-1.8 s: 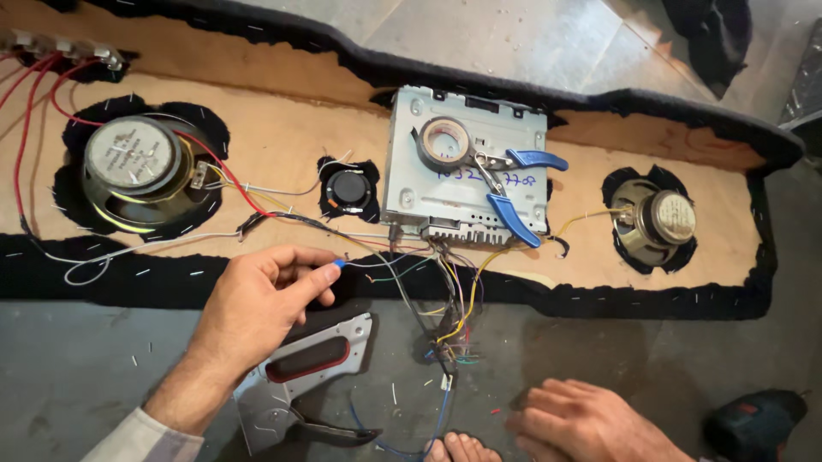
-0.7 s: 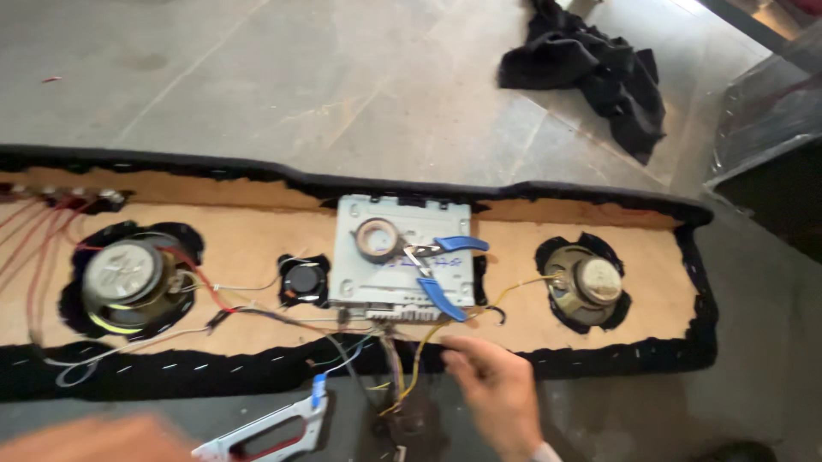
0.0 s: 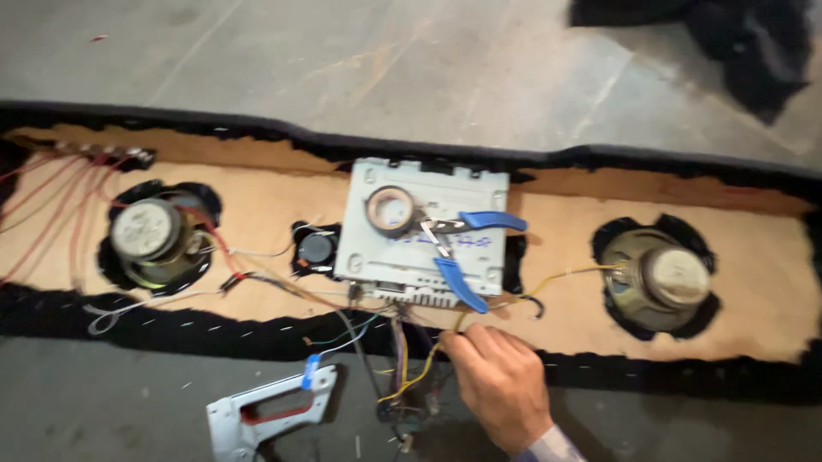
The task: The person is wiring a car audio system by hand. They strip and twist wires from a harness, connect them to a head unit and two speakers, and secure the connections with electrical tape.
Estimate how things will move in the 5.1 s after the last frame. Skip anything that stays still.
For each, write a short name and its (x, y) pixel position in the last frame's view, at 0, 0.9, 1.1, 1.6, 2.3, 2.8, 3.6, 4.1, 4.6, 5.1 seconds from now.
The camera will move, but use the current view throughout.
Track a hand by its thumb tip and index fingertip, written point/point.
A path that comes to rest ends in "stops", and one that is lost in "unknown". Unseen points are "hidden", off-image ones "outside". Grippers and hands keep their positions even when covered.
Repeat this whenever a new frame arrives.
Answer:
multicolored wiring harness with grey and blue plug: (405, 366) (406, 356) (416, 366) (401, 343) (392, 342) (397, 346) (394, 352) (389, 349) (386, 364) (396, 373)
yellow speaker wire: (460, 321) (451, 318) (462, 314) (442, 313) stops
left hand: (378, 460)/(373, 431) (410, 381)/(396, 353) (400, 385)/(391, 362) (412, 344)/(396, 335) (389, 357)/(382, 348) (399, 333)/(404, 331) (395, 331)/(393, 326) (373, 332)/(368, 329) (386, 338)/(399, 344) (391, 338)/(404, 348)
right hand: (453, 353)/(448, 338) (439, 384)/(432, 363) (459, 405)/(461, 390) (487, 381)/(483, 364) (391, 359)/(391, 349) (396, 411)/(397, 399) (413, 324)/(400, 318) (411, 320)/(404, 329) (439, 374)/(413, 385) (406, 423)/(400, 405)

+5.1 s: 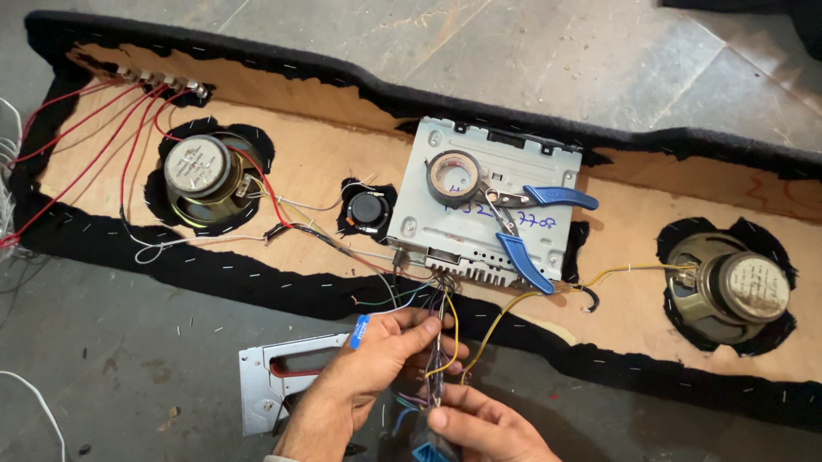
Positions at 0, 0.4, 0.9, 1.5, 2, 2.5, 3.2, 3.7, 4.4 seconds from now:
multicolored wiring harness with grey and blue plug: (437, 357) (444, 358) (435, 355) (417, 357) (440, 361) (441, 361) (443, 352) (518, 312) (499, 251)
left hand: (433, 320)/(445, 333) (434, 335)/(440, 330) (446, 387)/(430, 363) (411, 389)/(408, 362) (431, 395)/(435, 368) (437, 394)/(439, 371) (454, 383)/(453, 370) (516, 324)/(537, 317) (512, 332)/(499, 292)
right hand: (441, 409)/(432, 390) (433, 432)/(464, 381) (421, 451)/(436, 398) outside (512, 427)/(512, 404) (454, 381)/(450, 373) (468, 379)/(461, 379) (651, 320)/(587, 299) (538, 232)/(542, 197)

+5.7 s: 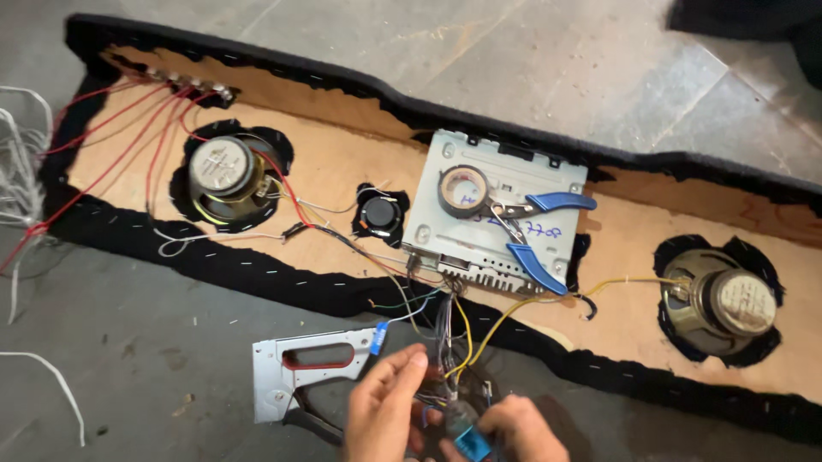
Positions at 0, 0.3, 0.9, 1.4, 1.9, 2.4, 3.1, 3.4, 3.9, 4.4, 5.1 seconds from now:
multicolored wiring harness with grey and blue plug: (450, 359) (438, 352) (429, 350) (423, 349) (423, 345) (427, 344) (431, 333) (430, 333) (432, 333) (432, 340) (439, 349)
left hand: (418, 355)/(425, 353) (452, 351)/(423, 349) (421, 337)/(426, 354) (416, 335)/(428, 354) (421, 337)/(427, 356) (411, 325)/(413, 348) (431, 337)/(417, 336) (421, 334)/(416, 339) (418, 334)/(411, 337) (409, 326)/(409, 341) (445, 367)/(420, 354)
right hand: (450, 436)/(464, 424) (427, 450)/(451, 434) (499, 352)/(490, 333) (471, 297)/(461, 292) (463, 318)/(455, 320) (459, 332)/(458, 339) (442, 336)/(443, 325) (454, 316)/(460, 302) (458, 303)/(454, 302) (463, 315)/(454, 320) (447, 324)/(453, 325)

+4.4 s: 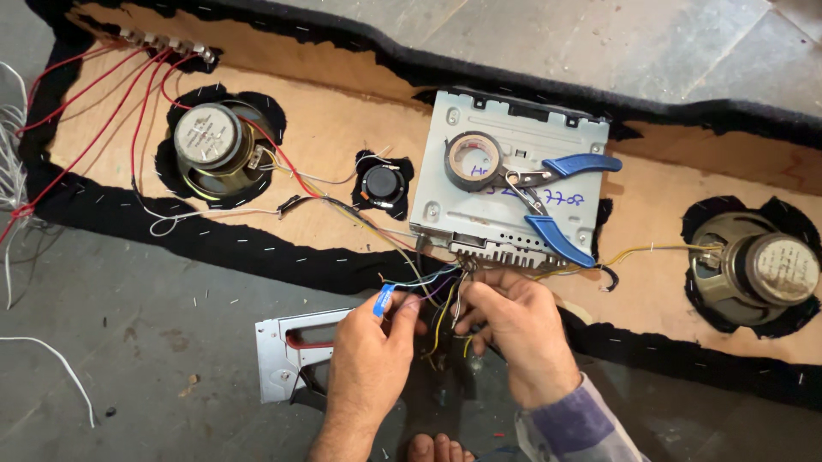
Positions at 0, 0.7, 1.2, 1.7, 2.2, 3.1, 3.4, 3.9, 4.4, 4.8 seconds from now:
multicolored wiring harness with grey and blue plug: (439, 314) (447, 323) (462, 345) (473, 338) (478, 340) (465, 339) (465, 334) (462, 334) (452, 336) (451, 331)
left hand: (415, 300)/(416, 315) (453, 341)/(427, 329) (449, 348)/(464, 338) (469, 346)/(488, 324) (409, 324)/(435, 313) (468, 320)/(471, 322) (455, 317)/(466, 330) (462, 317)/(473, 326) (435, 306)/(443, 317) (416, 289)/(422, 295)
right hand: (472, 288)/(463, 293) (455, 297)/(461, 298) (527, 369)/(534, 358) (475, 437)/(476, 403) (507, 437)/(507, 432) (536, 365)/(542, 346) (487, 315)/(474, 316) (483, 312)/(472, 320) (506, 304)/(494, 315) (517, 301)/(506, 303)

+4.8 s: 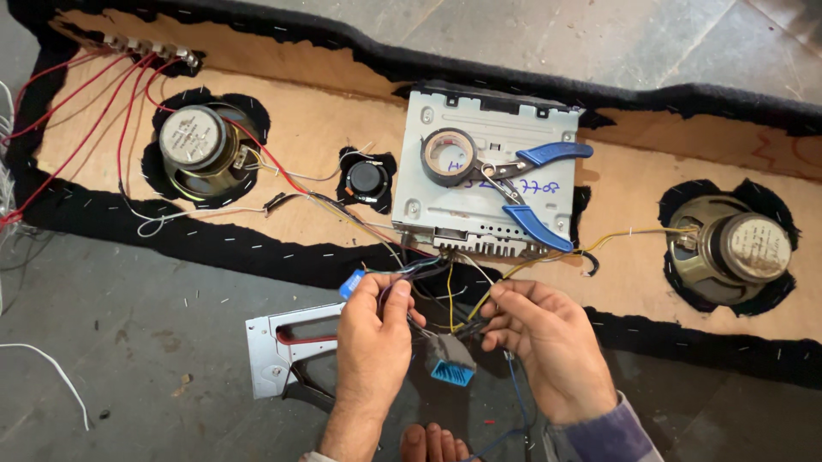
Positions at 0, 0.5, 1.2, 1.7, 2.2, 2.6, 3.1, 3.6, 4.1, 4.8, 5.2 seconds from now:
multicolored wiring harness with grey and blue plug: (439, 321) (444, 331) (434, 334) (430, 335) (445, 286) (451, 288) (450, 288) (454, 319) (461, 330) (461, 324) (443, 311)
left hand: (404, 281)/(411, 287) (453, 362)/(414, 333) (425, 355)/(407, 328) (415, 351)/(399, 322) (473, 326)/(461, 298) (465, 308)/(461, 306) (464, 305)/(465, 320) (437, 289)/(447, 308) (446, 318)/(461, 304) (471, 344)/(456, 320) (437, 339)/(426, 311)
right hand: (503, 289)/(492, 292) (485, 327)/(480, 300) (482, 337)/(473, 320) (473, 339)/(466, 326) (473, 327)/(458, 321) (479, 327)/(465, 320) (472, 330)/(467, 320) (505, 313)/(496, 312) (500, 336)/(488, 324) (488, 355)/(483, 340) (516, 349)/(518, 335)

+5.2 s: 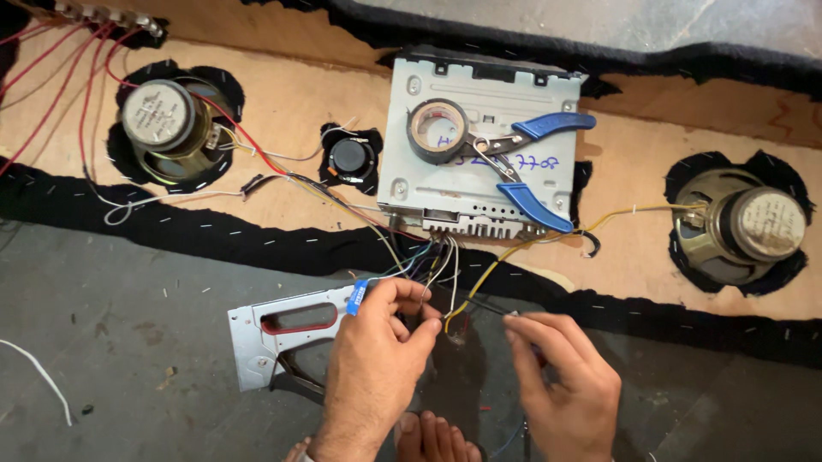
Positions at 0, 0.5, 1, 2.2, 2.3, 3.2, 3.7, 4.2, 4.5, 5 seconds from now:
yellow speaker wire: (511, 250) (515, 247) (541, 245) (527, 251) (526, 250) (529, 247) (533, 244) stops
left hand: (433, 325)/(421, 296) (441, 319)/(434, 293) (437, 321)/(429, 301) (453, 323)/(460, 314) (453, 322)/(460, 313) (441, 309)/(440, 311) (441, 309)/(433, 314) (437, 318)/(425, 318) (441, 320)/(427, 313) (446, 317)/(428, 305)
right hand: (515, 334)/(517, 319) (495, 320)/(466, 290) (556, 262)/(559, 257) (478, 331)/(484, 317) (476, 329)/(482, 315) (484, 299)/(471, 276) (454, 306)/(437, 282) (463, 314)/(439, 287) (452, 314)/(437, 290) (453, 315)/(439, 290)

